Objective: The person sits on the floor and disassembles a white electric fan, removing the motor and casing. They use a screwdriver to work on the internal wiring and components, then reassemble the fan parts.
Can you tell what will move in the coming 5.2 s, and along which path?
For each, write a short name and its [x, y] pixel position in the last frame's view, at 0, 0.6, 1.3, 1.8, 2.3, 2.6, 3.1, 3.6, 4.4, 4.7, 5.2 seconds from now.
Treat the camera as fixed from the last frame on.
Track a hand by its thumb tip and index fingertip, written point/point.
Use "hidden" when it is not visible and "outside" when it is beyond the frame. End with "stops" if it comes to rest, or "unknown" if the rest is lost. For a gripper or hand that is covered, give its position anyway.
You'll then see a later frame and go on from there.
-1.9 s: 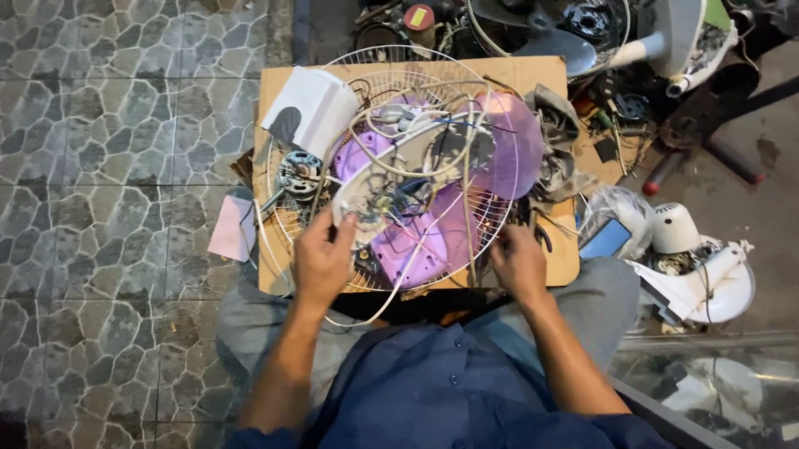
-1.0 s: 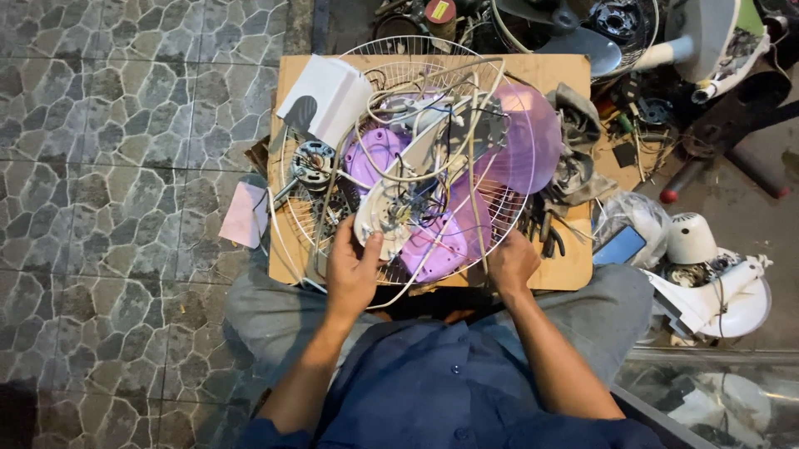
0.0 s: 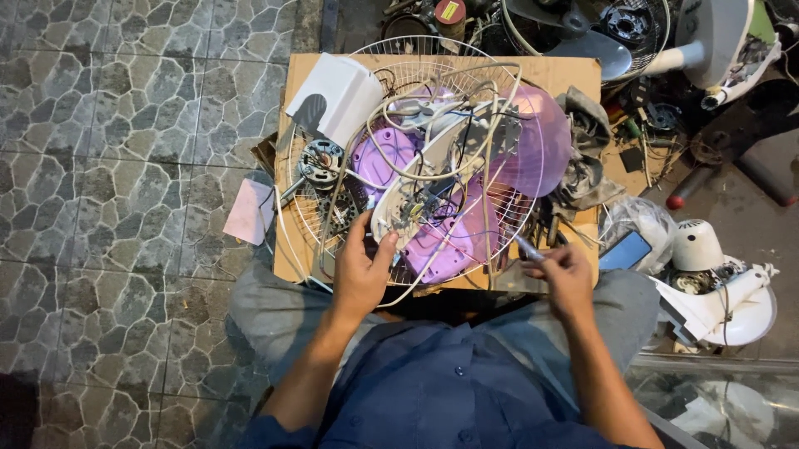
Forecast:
white fan base housing with wiring: [437, 172] [454, 173] [460, 172] [460, 172] [467, 167] [462, 170] [469, 171] [486, 179] [575, 170] [585, 188] [628, 200]
small tester screwdriver: [532, 252] [596, 218] [508, 235] [512, 204] [559, 200] [577, 197] hidden hidden hidden hidden [578, 268]
white power cord: [443, 125] [443, 125] [443, 125] [482, 126] [523, 118] [535, 106] [445, 73] [392, 135] [410, 154] [417, 146] [361, 131]
left hand: [393, 236]/[378, 212] [413, 238]/[400, 210] [375, 226]/[380, 211] [438, 133]/[424, 118] [459, 152]/[452, 156] [422, 158]/[435, 156] [410, 185]/[425, 176] [381, 187]/[390, 183] [425, 220]/[413, 199] [449, 203]/[431, 180] [363, 153]/[364, 151]
right hand: [540, 260]/[550, 265] [646, 212]/[634, 206] [483, 239]/[490, 225] [487, 201]/[496, 183] [540, 191]/[537, 190] [557, 195]/[567, 182] [504, 159]/[501, 150] [527, 154]/[518, 158] [570, 168]/[560, 173] [579, 184]/[574, 195] [595, 197]/[597, 215]

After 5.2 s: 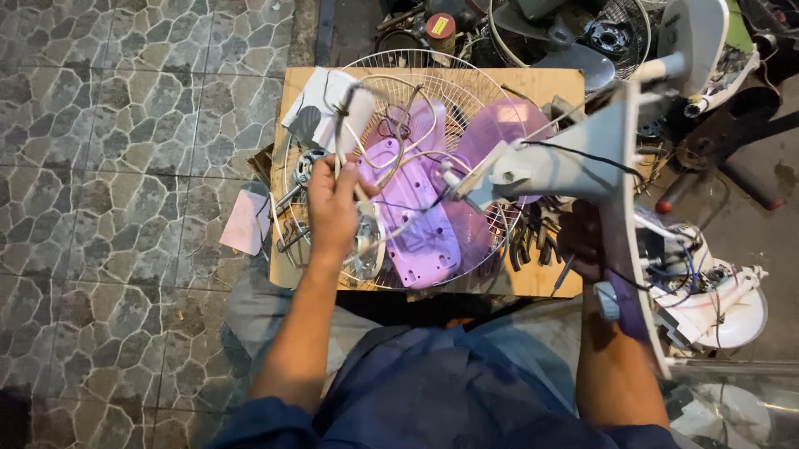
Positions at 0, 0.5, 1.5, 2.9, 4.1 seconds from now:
white fan base housing with wiring: [609, 206] [598, 192] [538, 187] [562, 187] [501, 166]
small tester screwdriver: [564, 273] [523, 265] hidden hidden hidden
white power cord: [350, 143] [365, 170] [322, 193] [326, 139] [326, 139]
white round perforated motor mount: [365, 247] [365, 247] [365, 247] [362, 243] [378, 270]
left hand: [352, 165]/[352, 162] [379, 209]/[376, 201] [392, 267]/[355, 239] [372, 260]/[358, 242] [398, 228]/[378, 214]
right hand: [578, 203]/[581, 221] [558, 203]/[568, 218] [519, 209]/[519, 216] [536, 215]/[530, 212] [537, 131]/[537, 123]

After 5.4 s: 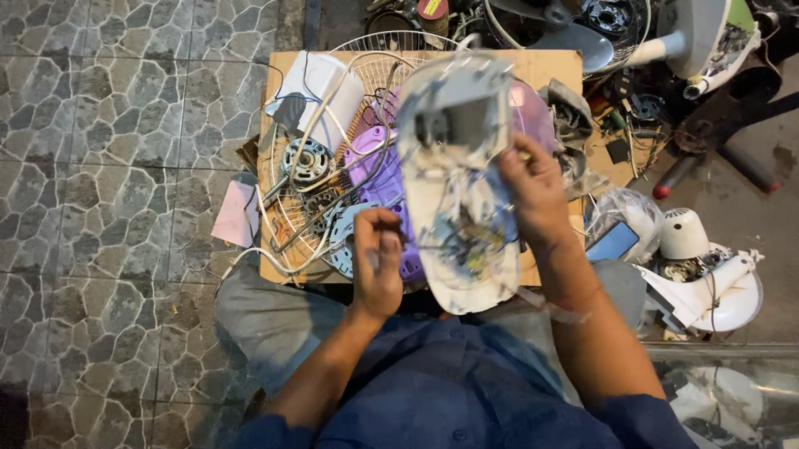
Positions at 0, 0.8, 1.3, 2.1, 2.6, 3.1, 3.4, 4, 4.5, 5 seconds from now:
white fan base housing with wiring: [458, 181] [434, 198] [453, 197] [433, 189] [425, 179] [403, 171] [402, 171] [405, 163] [405, 163] [416, 159]
small tester screwdriver: hidden hidden [511, 178] hidden hidden hidden [536, 244] [544, 273] [532, 277] [467, 318]
left hand: [387, 237]/[395, 221] [400, 213]/[395, 185] [405, 213]/[396, 214] [528, 405]/[546, 377] [374, 216]/[380, 201] [362, 197]/[384, 188] [362, 199]/[371, 188] [367, 195]/[375, 185] [364, 197]/[380, 186] [383, 189]/[387, 180]
right hand: [508, 150]/[503, 135] [474, 188]/[466, 168] [493, 180]/[489, 165] [478, 176]/[474, 155] [472, 166]/[470, 146] [485, 228]/[479, 212] [503, 240]/[500, 226] [507, 269]/[512, 244] [501, 276]/[498, 271] [443, 323]/[416, 287]

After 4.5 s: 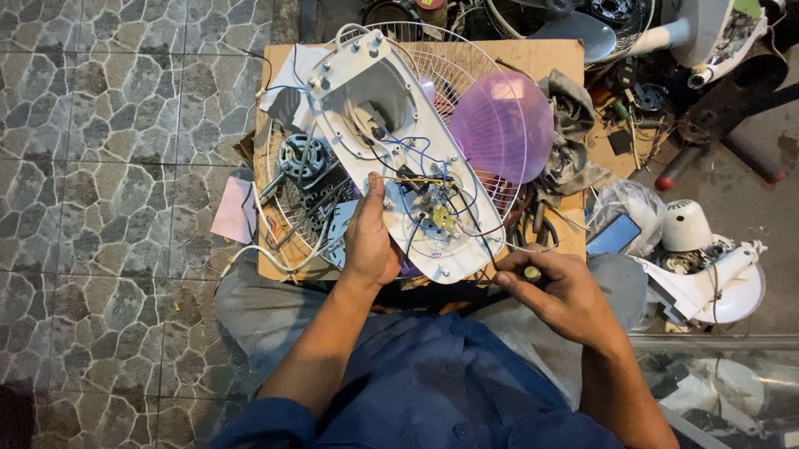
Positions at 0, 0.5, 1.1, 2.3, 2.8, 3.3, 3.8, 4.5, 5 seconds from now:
white fan base housing with wiring: [403, 157] [414, 153] [413, 151] [326, 143] [316, 162] [329, 131] [304, 108] [320, 149] [298, 139]
small tester screwdriver: [532, 274] [466, 316] [489, 313] hidden [469, 258] [455, 226] [443, 198] [439, 195] hidden
left hand: [362, 192]/[379, 181] [380, 185]/[385, 175] [379, 184]/[383, 172] [292, 159]/[327, 141] [271, 195]/[298, 185] [247, 158]/[286, 123] [277, 110]/[315, 103] [288, 164]/[305, 155] [261, 182]/[270, 170]
right hand: [500, 273]/[497, 268] [442, 321]/[415, 285] [456, 318]/[426, 300] [409, 253]/[398, 239] [440, 243]/[425, 234] [423, 220]/[416, 212] [415, 194]/[407, 188] [417, 199]/[409, 194] [406, 168]/[394, 148]

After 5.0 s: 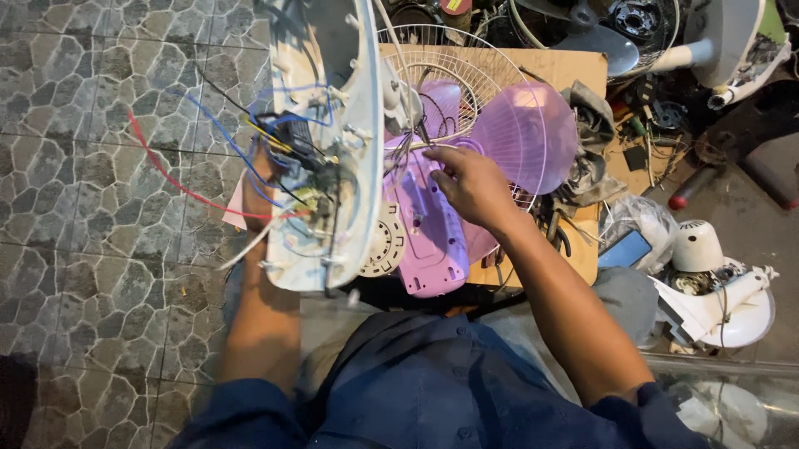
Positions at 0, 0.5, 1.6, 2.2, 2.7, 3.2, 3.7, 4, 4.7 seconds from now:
white fan base housing with wiring: [327, 137] [291, 139] [281, 166] [284, 155] [331, 158] [482, 175] [497, 162] stops
purple plastic base plate: [427, 224] [427, 224] [417, 227] [464, 187] [445, 192] [446, 204] stops
metal fan motor with shaft: [327, 156] [327, 156] [327, 156] [327, 156] [327, 156] [327, 156] [327, 156] [328, 147] [301, 137]
left hand: [288, 178]/[297, 166] [269, 197]/[270, 183] [254, 178]/[232, 157] [253, 181]/[234, 158] [277, 150]/[296, 149] [485, 191]/[485, 198] [307, 164]/[292, 130] [341, 170]/[316, 129] [328, 162]/[293, 126]
right hand: [435, 173]/[424, 152] [427, 186]/[415, 162] [415, 239]/[440, 220] [484, 194]/[488, 176] [463, 190]/[479, 177] [510, 199]/[503, 179] [520, 201]/[513, 197] [526, 193]/[521, 193] [551, 193]/[541, 199]

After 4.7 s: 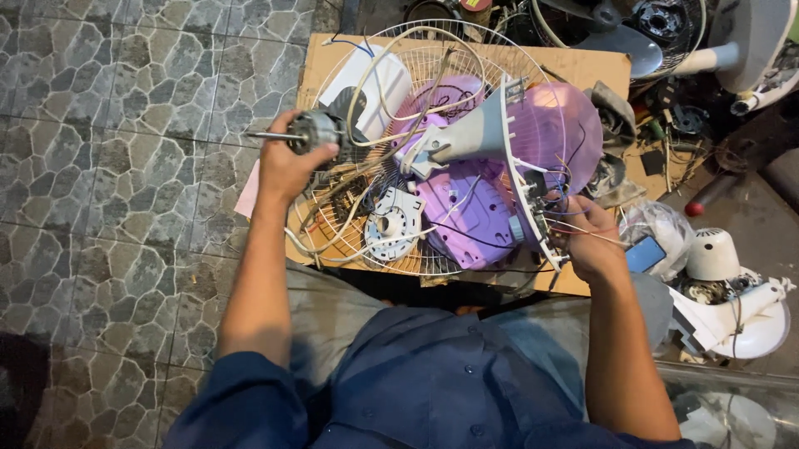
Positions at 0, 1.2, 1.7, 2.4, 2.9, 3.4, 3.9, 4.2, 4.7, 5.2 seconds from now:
small tester screwdriver: hidden hidden hidden hidden [513, 312] [539, 330] [520, 300] [515, 307] [506, 321] [544, 316]
metal fan motor with shaft: [315, 133] [292, 215] [335, 228] [311, 225] [316, 211] [364, 205] [386, 211] [393, 224] [408, 222] [369, 198]
small round motor on bracket: [383, 246] [383, 246] [397, 249] [416, 254] [498, 253] [575, 249] [501, 227] [493, 228] [515, 234] [606, 226]
white round perforated motor mount: [393, 224] [372, 226] [381, 220] stops
left hand: [341, 159]/[307, 122] [245, 210]/[313, 190] [287, 218]/[339, 198] [265, 220]/[317, 201] [274, 202]/[297, 179] [329, 194]/[355, 175] [346, 204]/[370, 189] [355, 213]/[386, 198] [373, 204]/[416, 198] [325, 187]/[366, 167]
right hand: [564, 196]/[554, 202] [402, 273]/[397, 234] [408, 245]/[393, 230] [450, 241]/[442, 235] [537, 250]/[523, 239] [597, 241]/[570, 222] [530, 236]/[520, 229] [523, 236]/[512, 230] [533, 234]/[519, 227] [631, 220]/[590, 229]

